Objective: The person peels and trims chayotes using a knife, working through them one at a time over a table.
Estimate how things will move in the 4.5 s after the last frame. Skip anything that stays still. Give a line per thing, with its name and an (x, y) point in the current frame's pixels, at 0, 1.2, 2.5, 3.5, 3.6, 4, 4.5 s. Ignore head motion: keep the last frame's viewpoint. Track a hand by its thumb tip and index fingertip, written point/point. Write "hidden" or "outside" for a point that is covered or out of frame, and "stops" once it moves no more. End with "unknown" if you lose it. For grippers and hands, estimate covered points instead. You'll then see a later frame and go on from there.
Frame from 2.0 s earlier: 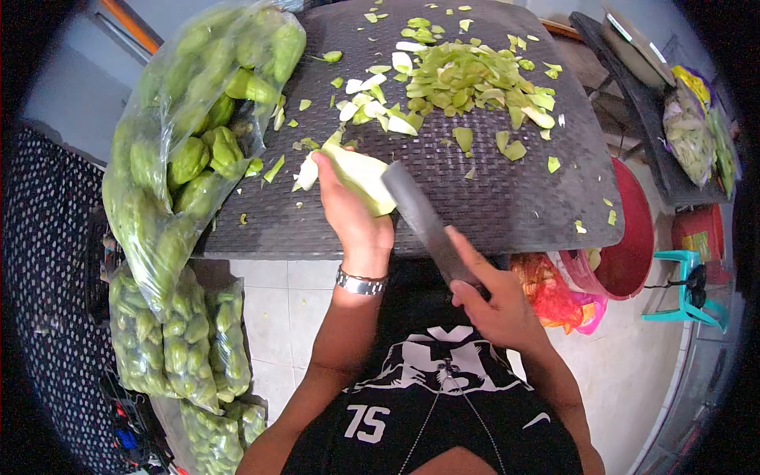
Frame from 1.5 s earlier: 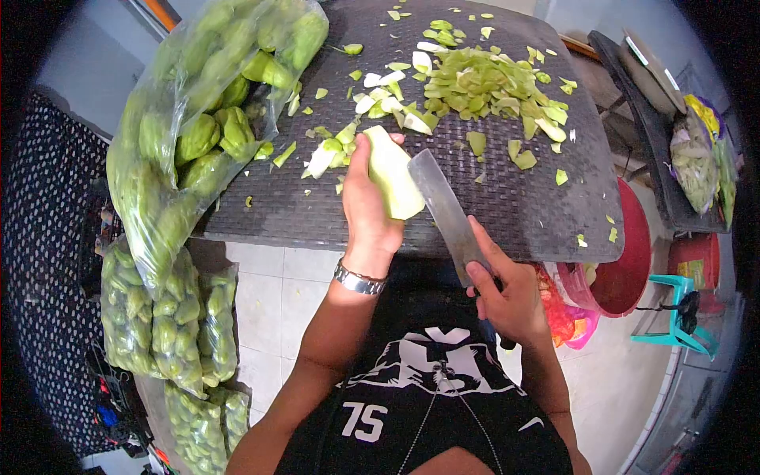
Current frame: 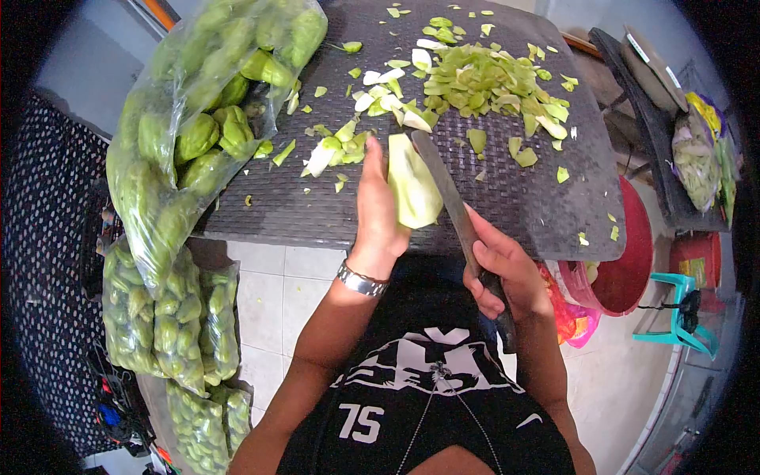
large kitchen knife with black handle: (460, 220) (513, 226) (512, 231) (512, 225) (516, 226) (548, 224) (471, 184)
pale peeled chayote: (412, 182) (398, 173) hidden hidden hidden hidden hidden
green chayote: (266, 68) (266, 68) (266, 68) (248, 65) (247, 65) (240, 64) (418, 146)
left hand: (368, 141)/(416, 143) (391, 145)/(414, 147) (574, 96)/(590, 105) (265, 76)/(279, 56) (270, 69)/(275, 48) (250, 52)/(247, 57) (437, 191)/(433, 149)
right hand: (476, 244)/(460, 209) (517, 242)/(519, 209) (515, 237)/(504, 231) (509, 245)/(501, 240) (516, 248)/(508, 243) (566, 237)/(530, 202) (480, 222)/(517, 183)

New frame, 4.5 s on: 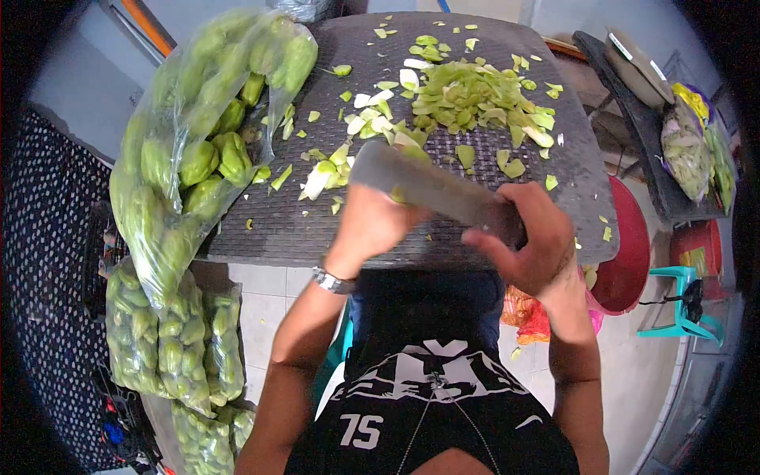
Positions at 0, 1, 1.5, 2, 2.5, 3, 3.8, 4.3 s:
large kitchen knife with black handle: (457, 199) (492, 157) (448, 224) (437, 239) (436, 252) (507, 163) (488, 162) hidden
green chayote: (406, 166) (397, 140) (430, 185) (449, 215) (456, 216) (421, 206) (437, 242) (404, 220)
left hand: (427, 208)/(422, 168) (295, 137)/(376, 109) (395, 145)/(443, 158) (461, 244)/(449, 187) (469, 253)/(449, 185) (429, 202)/(438, 194) (459, 279)/(441, 213) (355, 173)/(415, 177)
right hand: (468, 235)/(500, 196) (515, 179)/(529, 202) (463, 248)/(492, 225) (459, 269)/(492, 229) (464, 273)/(497, 230) (518, 168)/(537, 191) (510, 189)/(528, 197) (510, 190)/(516, 214)

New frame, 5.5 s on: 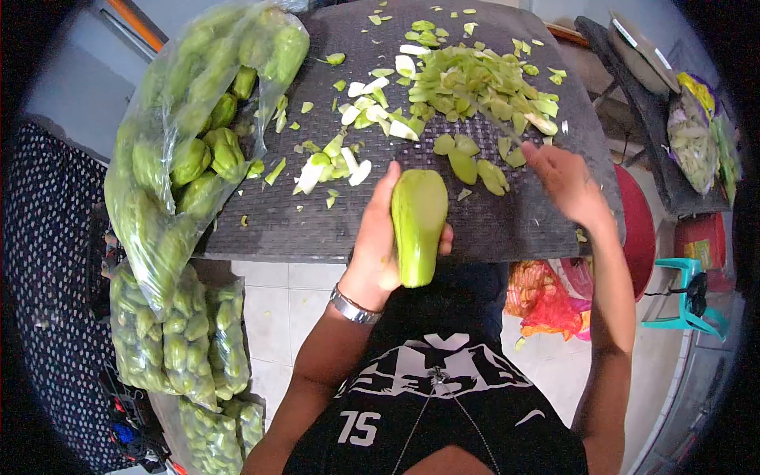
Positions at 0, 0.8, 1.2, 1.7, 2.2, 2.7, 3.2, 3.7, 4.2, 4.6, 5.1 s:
large kitchen knife with black handle: hidden (442, 191) (437, 195) (431, 200) (425, 205) (476, 156) (420, 236) (421, 255) (418, 257) (419, 243) (423, 203)
green chayote: (418, 223) (426, 219) (394, 202) (421, 198) (431, 214) (434, 232) (427, 203) (427, 209) (421, 207) (428, 210) (422, 231)
left hand: (388, 162)/(438, 181) (388, 182)/(430, 190) (351, 162)/(409, 172) (371, 170)/(416, 166) (399, 193)/(436, 194) (404, 202)/(445, 209) (395, 184)/(427, 185) (401, 177)/(436, 188) (394, 176)/(434, 187) (398, 186)/(437, 187) (398, 205)/(433, 208)
right hand: (525, 149)/(543, 174) (472, 221)/(506, 195) (511, 177)/(524, 203) (476, 201)/(484, 219) (446, 235)/(475, 211) (493, 184)/(516, 185) (436, 266)/(469, 236) (436, 281)/(463, 236) (432, 283)/(458, 233) (442, 272)/(472, 229) (453, 230)/(475, 207)

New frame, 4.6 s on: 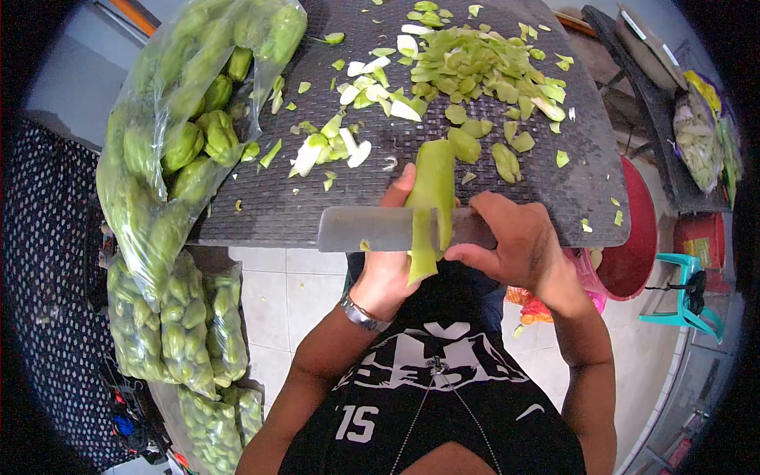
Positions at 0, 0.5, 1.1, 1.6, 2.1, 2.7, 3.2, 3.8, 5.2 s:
large kitchen knife with black handle: (422, 229) (426, 186) (513, 143) (408, 222) (410, 214) (418, 216) (425, 214) (486, 142) (490, 137)
green chayote: (431, 194) (425, 216) (375, 193) (413, 180) (414, 173) (421, 175) (433, 176) (432, 195) (420, 195)
left hand: (400, 168)/(441, 170) (399, 188)/(436, 192) (345, 160)/(385, 165) (374, 142)/(425, 156) (384, 148)/(404, 148) (379, 158)/(422, 147) (394, 145)/(441, 148) (395, 157)/(446, 164) (442, 224)/(441, 156)
right hand: (446, 260)/(478, 215) (458, 216)/(481, 192) (528, 146)/(527, 183) (431, 257)/(452, 175) (436, 254)/(442, 173) (444, 245)/(448, 160) (454, 246)/(469, 153) (504, 161)/(504, 144) (505, 166)/(527, 111)

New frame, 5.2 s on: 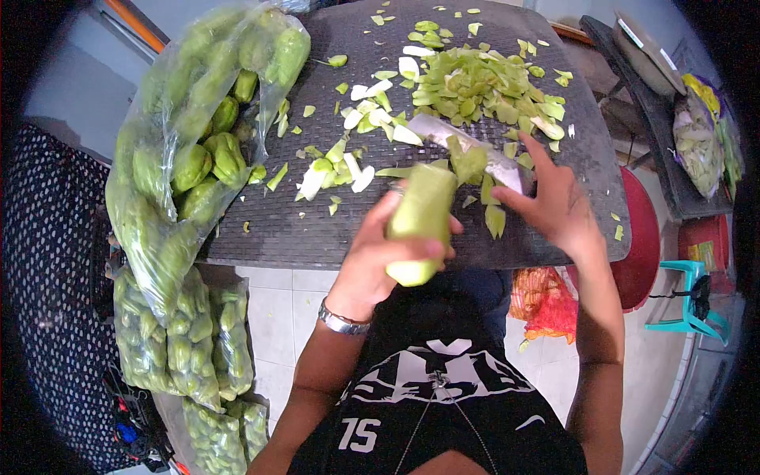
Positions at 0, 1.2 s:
large kitchen knife with black handle: (489, 162) (494, 182)
green chayote: (420, 223) (388, 215)
left hand: (440, 251)/(441, 184) (373, 187)/(393, 177)
right hand: (504, 189)/(525, 133) (517, 223)/(541, 155)

